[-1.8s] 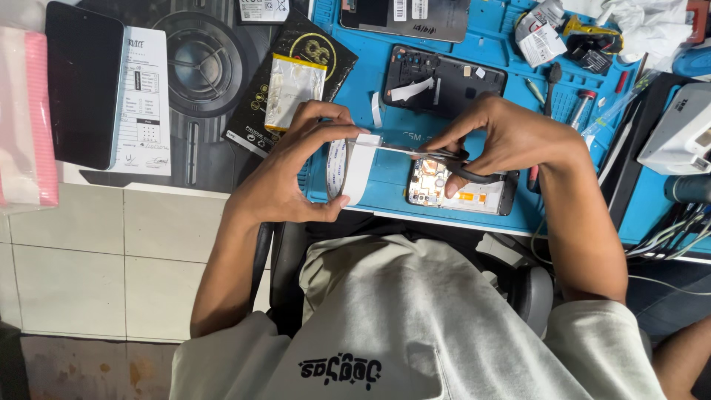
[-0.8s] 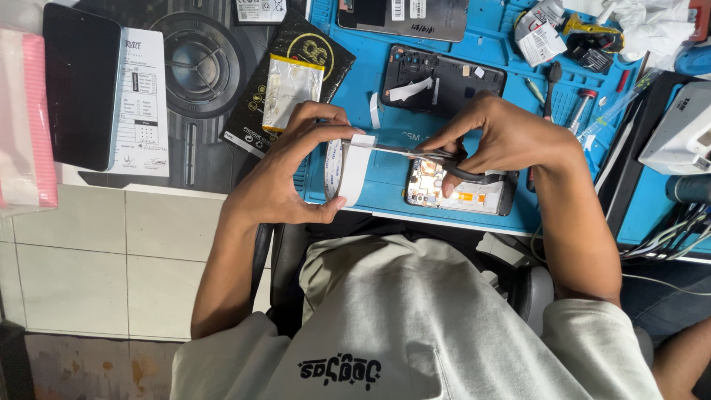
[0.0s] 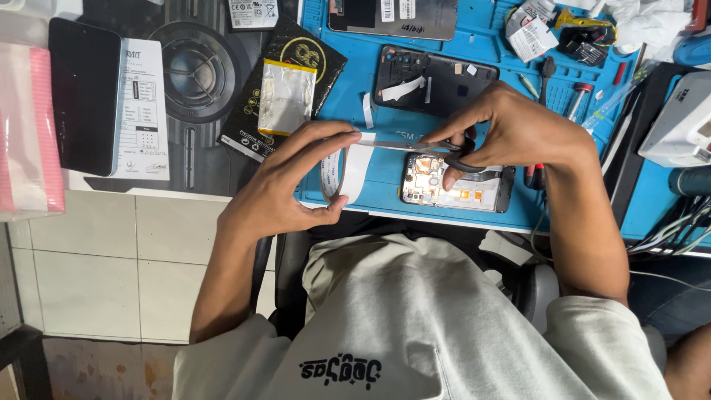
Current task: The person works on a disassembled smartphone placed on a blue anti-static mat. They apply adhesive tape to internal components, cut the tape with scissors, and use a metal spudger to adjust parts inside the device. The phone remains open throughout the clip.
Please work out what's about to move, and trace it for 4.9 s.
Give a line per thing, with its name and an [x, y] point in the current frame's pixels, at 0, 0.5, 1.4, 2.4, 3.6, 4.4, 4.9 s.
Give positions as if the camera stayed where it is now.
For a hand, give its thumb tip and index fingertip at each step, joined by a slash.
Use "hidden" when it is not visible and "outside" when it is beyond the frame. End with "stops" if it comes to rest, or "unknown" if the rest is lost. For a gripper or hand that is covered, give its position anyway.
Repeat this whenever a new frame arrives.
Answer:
white tape roll: [345, 170] [365, 171] [354, 147] stops
black-handled scissors: [428, 149] [463, 158] [588, 203] [488, 190] [474, 196] [474, 197] [517, 205]
left hand: [342, 198]/[354, 137] [383, 202]/[409, 118] [477, 196]/[483, 184] [470, 199]/[471, 189] [464, 201]/[461, 190] [462, 203]/[461, 192] [466, 198]/[473, 187]
right hand: [452, 178]/[425, 141] [502, 191]/[460, 138] [576, 249]/[590, 183] [502, 211]/[504, 174] [489, 216]/[490, 175] [485, 214]/[493, 176] [511, 210]/[522, 177]

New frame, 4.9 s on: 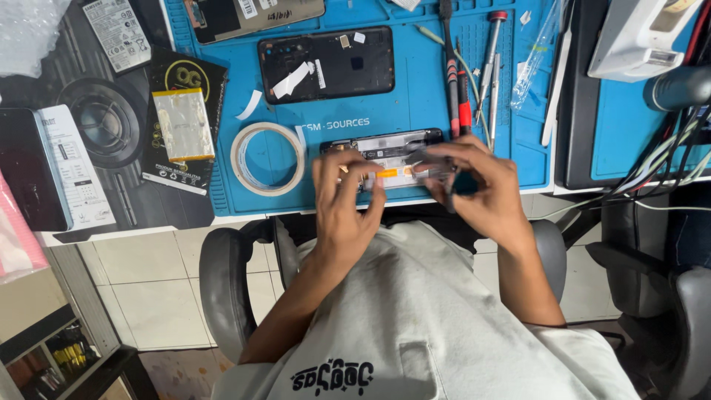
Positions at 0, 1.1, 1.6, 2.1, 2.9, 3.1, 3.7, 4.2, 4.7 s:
white tape roll: [268, 159] [268, 159] [268, 159] [276, 166] [317, 158] [347, 117] hidden hidden hidden
black-handled scissors: [435, 178] [627, 142] hidden hidden hidden hidden hidden hidden hidden
left hand: [382, 183]/[379, 170] [390, 218]/[394, 191] outside [213, 256]/[164, 209] [295, 225]/[280, 154] [347, 237]/[297, 127] [497, 133]/[552, 16] [345, 209]/[324, 128] [338, 195]/[322, 118]
right hand: [433, 184]/[430, 146] [584, 169]/[672, 137] [648, 12]/outside outside outside [360, 152]/[355, 62] [641, 150]/[678, 103] [542, 104]/[555, 76] [558, 78]/[571, 56]

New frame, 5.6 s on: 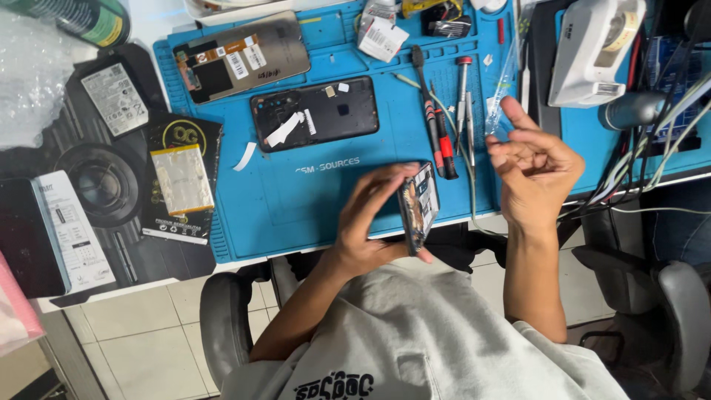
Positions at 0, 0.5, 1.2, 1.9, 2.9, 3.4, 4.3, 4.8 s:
opened smartphone with exposed circuit board: [419, 207] [389, 175] [377, 136] [370, 145] [367, 162] [369, 166] [362, 163] [358, 163]
silver metal spudger knife: [470, 131] [470, 131] [470, 131] [492, 132] [593, 137] [572, 142] [570, 233] [461, 246]
left hand: [432, 261]/[400, 175] [371, 207]/[383, 117] [313, 127]/[413, 105] [356, 163]/[394, 106] [385, 157]/[393, 144] [389, 162]/[396, 144] [375, 156]/[388, 141] [390, 182]/[391, 148]
right hand: [498, 152]/[514, 133] [489, 147]/[526, 125] [501, 137]/[494, 122] [492, 132]/[500, 123] [585, 132]/[584, 126] [558, 142]/[563, 136] [496, 208]/[543, 205] [422, 208]/[451, 213]

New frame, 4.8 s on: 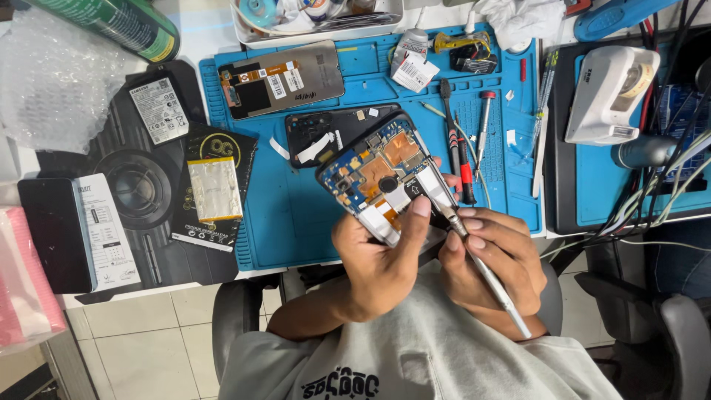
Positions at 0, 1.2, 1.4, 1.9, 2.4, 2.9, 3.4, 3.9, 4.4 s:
opened smartphone with exposed circuit board: [388, 183] [380, 182] [378, 183] [376, 183] [376, 183] [378, 190] [371, 191] [292, 199] [295, 201]
silver metal spudger knife: [480, 267] [470, 259] [469, 260] [468, 256] [473, 254] [583, 290] [444, 261] [395, 207] [337, 208]
left hand: [422, 204]/[425, 173] [421, 196]/[415, 168] [419, 196]/[412, 169] [417, 197]/[410, 167] [418, 195]/[411, 166] [414, 189]/[413, 167] [399, 196]/[399, 177] [301, 201]/[298, 176] [302, 205]/[302, 197]
right hand: [447, 229]/[475, 235] [435, 220]/[464, 225] [432, 221]/[461, 226] [433, 218]/[461, 222] [438, 213]/[461, 218] [554, 255]/[558, 234] [414, 218]/[405, 186] [366, 193]/[358, 171] [323, 193]/[316, 180]

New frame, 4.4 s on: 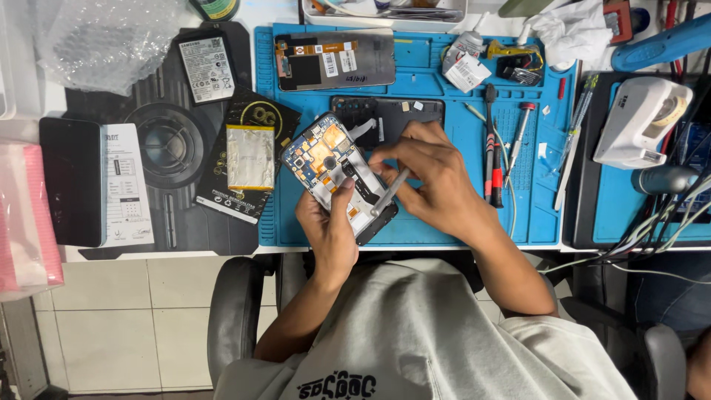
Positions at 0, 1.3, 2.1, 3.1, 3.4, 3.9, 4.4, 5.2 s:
opened smartphone with exposed circuit board: [340, 178] [345, 170] [360, 156] [364, 159] [365, 159] [367, 158] [371, 161] [375, 160]
silver metal spudger knife: [391, 191] [405, 126] [485, 241] [480, 249] [481, 249] [483, 248] [487, 245] [494, 251]
left hand: [347, 183]/[347, 176] [365, 184]/[336, 139] [400, 177]/[343, 122] [412, 184]/[354, 128] [411, 184]/[354, 128] [413, 185]/[355, 129] [416, 185]/[360, 128] [420, 186]/[367, 129]
right hand: [381, 173]/[377, 159] [415, 127]/[412, 113] [445, 214]/[456, 205] [442, 211]/[456, 209] [441, 212]/[455, 209] [444, 212]/[457, 208] [450, 209]/[463, 206] [454, 213]/[468, 210]

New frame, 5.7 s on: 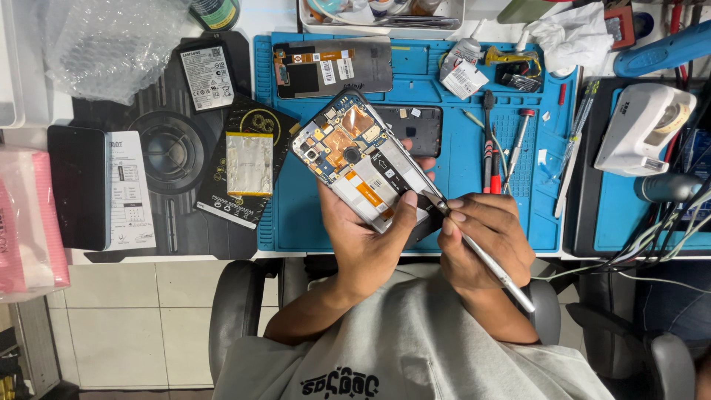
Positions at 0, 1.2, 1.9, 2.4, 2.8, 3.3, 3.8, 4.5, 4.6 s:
opened smartphone with exposed circuit board: [366, 166] [361, 168] [328, 171] [360, 154] [377, 169] [385, 170] stops
silver metal spudger knife: [482, 254] [502, 228] [416, 148] [523, 203] [500, 212] [494, 223] stops
left hand: [413, 194]/[357, 138] [405, 185]/[357, 142] [318, 191]/[317, 137] [334, 172]/[358, 112] [380, 230]/[377, 133] [392, 224]/[383, 137] [391, 224]/[384, 140] stops
right hand: [442, 217]/[457, 214] [456, 204]/[466, 179] [407, 144]/[411, 131] [472, 212]/[450, 182] [445, 217]/[466, 196] [434, 218]/[455, 205] stops

